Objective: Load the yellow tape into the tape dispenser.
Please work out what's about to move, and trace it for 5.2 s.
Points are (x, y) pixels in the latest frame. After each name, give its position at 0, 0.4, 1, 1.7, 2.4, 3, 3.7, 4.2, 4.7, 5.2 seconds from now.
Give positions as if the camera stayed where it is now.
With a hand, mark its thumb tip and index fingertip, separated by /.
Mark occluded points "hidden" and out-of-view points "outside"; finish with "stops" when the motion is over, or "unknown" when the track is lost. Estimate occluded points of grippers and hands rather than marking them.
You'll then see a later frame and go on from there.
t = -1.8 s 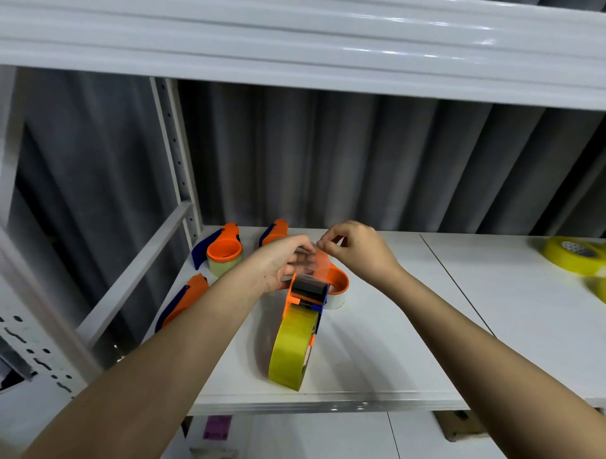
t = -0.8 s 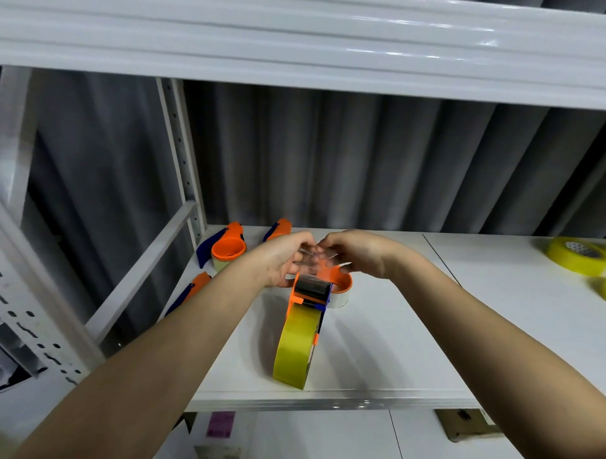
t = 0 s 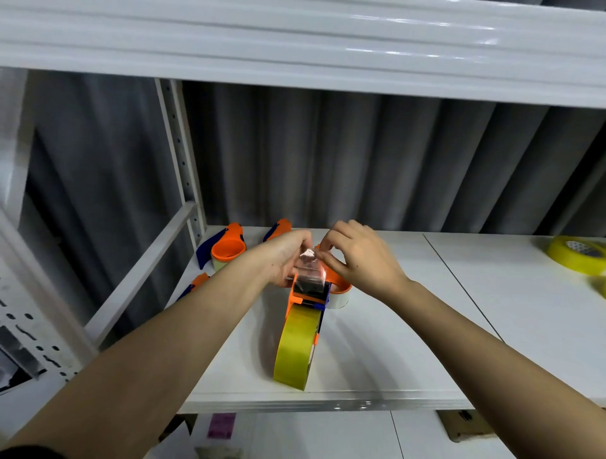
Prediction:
orange and blue tape dispenser: (308, 297) (308, 298) (307, 299) (308, 297) (306, 298) (309, 295) (307, 289) (304, 286) (303, 282) (309, 282)
yellow tape roll: (296, 346) (297, 347) (296, 349) (297, 346) (297, 347) (298, 341) (295, 328) (294, 324) (303, 327) (305, 328)
left hand: (314, 251)/(319, 258) (315, 238)/(323, 261) (310, 253)/(315, 260) (311, 241)/(316, 257) (310, 263)/(311, 263) (290, 296)/(288, 320) (298, 316)/(305, 319) (292, 313)/(301, 313) (290, 298)/(301, 297) (296, 291)/(313, 298)
right hand: (316, 251)/(326, 250) (321, 248)/(322, 258) (318, 245)/(319, 255) (317, 248)/(318, 258) (315, 262)/(314, 271) (321, 269)/(319, 274) (320, 268)/(319, 277) (314, 272)/(315, 269) (324, 262)/(308, 261) (321, 255)/(310, 252)

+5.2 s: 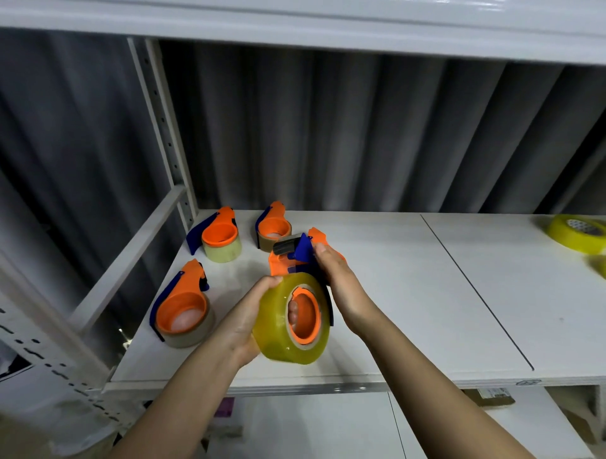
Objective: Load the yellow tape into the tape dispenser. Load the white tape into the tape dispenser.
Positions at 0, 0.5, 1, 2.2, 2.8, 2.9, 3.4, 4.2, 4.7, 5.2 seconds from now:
orange and blue tape dispenser: (298, 269) (306, 266) (308, 264) (267, 293) (271, 299) stops
yellow tape roll: (293, 318) (299, 316) (304, 315) (267, 315) (268, 320) stops
orange and blue tape dispenser: (321, 240) (321, 240) (321, 240) (321, 240) (321, 240) (321, 240) (321, 240) (321, 240) (321, 240) (341, 250)
left hand: (286, 278)/(305, 285) (298, 272)/(313, 285) (311, 294)/(324, 287) (296, 326)/(283, 297) (303, 262)/(297, 249) (316, 261)/(311, 236) (416, 259)/(406, 238) (511, 254)/(497, 243) (374, 249)/(369, 239) (343, 280)/(329, 272)
right hand: (312, 240)/(301, 237) (324, 245)/(304, 250) (332, 240)/(309, 248) (296, 295)/(295, 311) (339, 269)/(344, 273) (351, 267)/(357, 258) (456, 264)/(462, 249) (546, 255)/(542, 250) (398, 251)/(396, 249) (373, 263)/(372, 263)

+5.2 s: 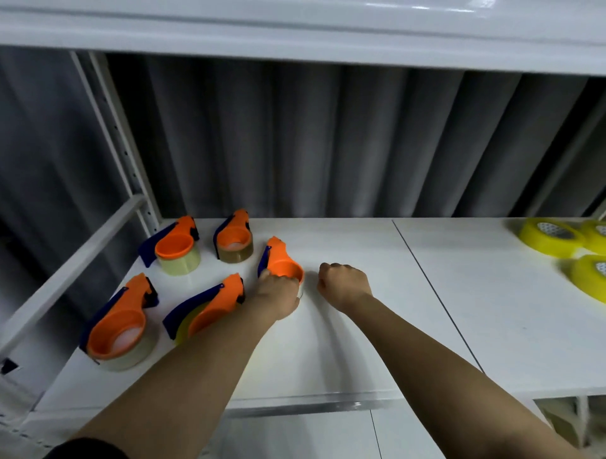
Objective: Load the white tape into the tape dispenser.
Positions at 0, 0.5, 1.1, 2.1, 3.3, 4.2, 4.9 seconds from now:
orange and blue tape dispenser: (279, 264) (320, 268) (335, 247) (335, 246) (314, 267) (293, 275) (282, 278)
white tape roll: (296, 291) (337, 259) (341, 275) (338, 279) (341, 262) (357, 279) (389, 276)
left hand: (298, 293)/(285, 283) (336, 254)/(327, 235) (331, 251)/(349, 250) (323, 252)/(334, 250) (313, 244)/(308, 243) (322, 300)/(312, 308) (350, 270)/(340, 256)
right hand: (328, 274)/(329, 274) (339, 245)/(331, 245) (342, 272)/(351, 240) (340, 251)/(327, 258) (335, 252)/(342, 233) (345, 264)/(362, 254) (377, 270)/(391, 251)

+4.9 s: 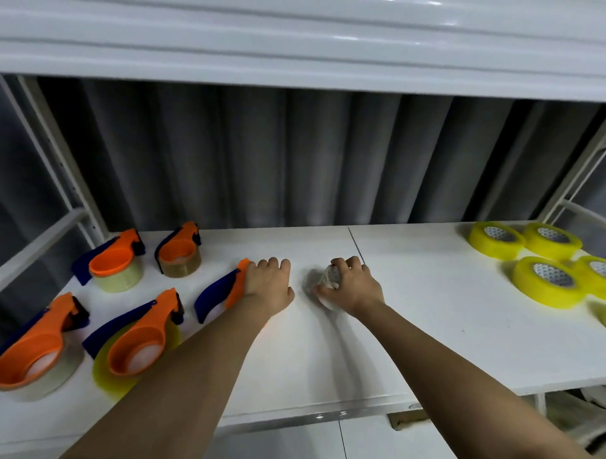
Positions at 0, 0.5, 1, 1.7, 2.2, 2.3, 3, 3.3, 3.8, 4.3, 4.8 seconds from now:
white tape roll: (331, 285) (398, 272) (475, 262) (528, 266) (582, 254) (588, 252) (603, 248) (588, 254) (553, 279) (561, 284) (561, 284)
yellow tape roll: (548, 281) (548, 281) (548, 281) (548, 281) (527, 283) (524, 282) (518, 265) (521, 262) (527, 273) (547, 266) (556, 268)
left hand: (289, 280)/(280, 266) (349, 272)/(342, 256) (440, 269)/(427, 255) (489, 276)/(475, 262) (566, 290)/(542, 268) (578, 294)/(553, 270) (588, 274)/(559, 261) (582, 255)/(577, 253) (571, 254)/(577, 257) outside/(605, 261) outside
right hand: (315, 280)/(332, 260) (385, 269)/(397, 246) (473, 265)/(472, 238) (529, 266)/(534, 246) (585, 257)/(587, 234) (591, 255)/(592, 232) outside (594, 252)/(588, 230) (556, 287)/(549, 265) outside/(596, 256) outside

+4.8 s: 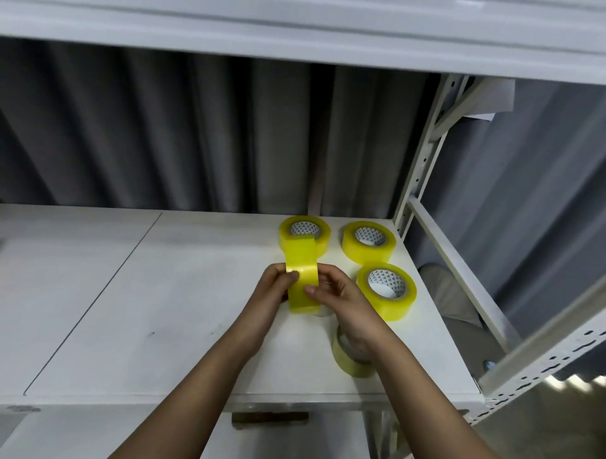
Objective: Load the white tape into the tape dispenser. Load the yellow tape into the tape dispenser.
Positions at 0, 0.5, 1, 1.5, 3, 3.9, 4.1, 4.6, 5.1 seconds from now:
yellow tape roll: (302, 274) (276, 276) (193, 276) (144, 270) (2, 272) outside outside outside outside
left hand: (296, 275)/(303, 272) (264, 286)/(268, 275) (99, 279)/(109, 268) outside outside outside outside outside outside
right hand: (305, 289)/(302, 270) (268, 270)/(267, 279) (138, 262)/(143, 267) (73, 255)/(83, 259) outside outside outside outside outside

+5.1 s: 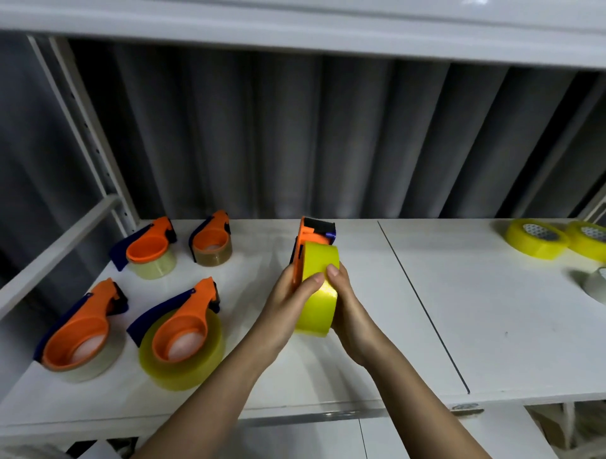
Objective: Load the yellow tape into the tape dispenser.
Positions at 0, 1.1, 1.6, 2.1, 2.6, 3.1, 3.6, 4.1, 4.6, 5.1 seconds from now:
orange and blue tape dispenser: (308, 248) (310, 244) (300, 245) (297, 246) (299, 254) (308, 254) (312, 259) (310, 262) (307, 265) (313, 267)
yellow tape roll: (317, 288) (302, 293) (293, 296) (289, 295) (293, 305) (294, 307) (292, 309) (284, 306) (279, 309) (283, 311)
left hand: (325, 271)/(323, 254) (305, 282)/(315, 285) (292, 280)/(303, 279) (295, 268)/(298, 281) (301, 274)/(300, 291) (299, 289)/(311, 301) (307, 271)/(303, 294) (302, 263)/(299, 282) (296, 270)/(296, 288) (303, 268)/(302, 288)
right hand: (320, 266)/(315, 250) (317, 286)/(326, 247) (293, 281)/(304, 257) (298, 266)/(305, 269) (316, 241)/(325, 248) (314, 238)/(324, 238) (316, 234)/(327, 234) (314, 230)/(321, 232) (308, 234)/(308, 230) (314, 233)/(303, 240)

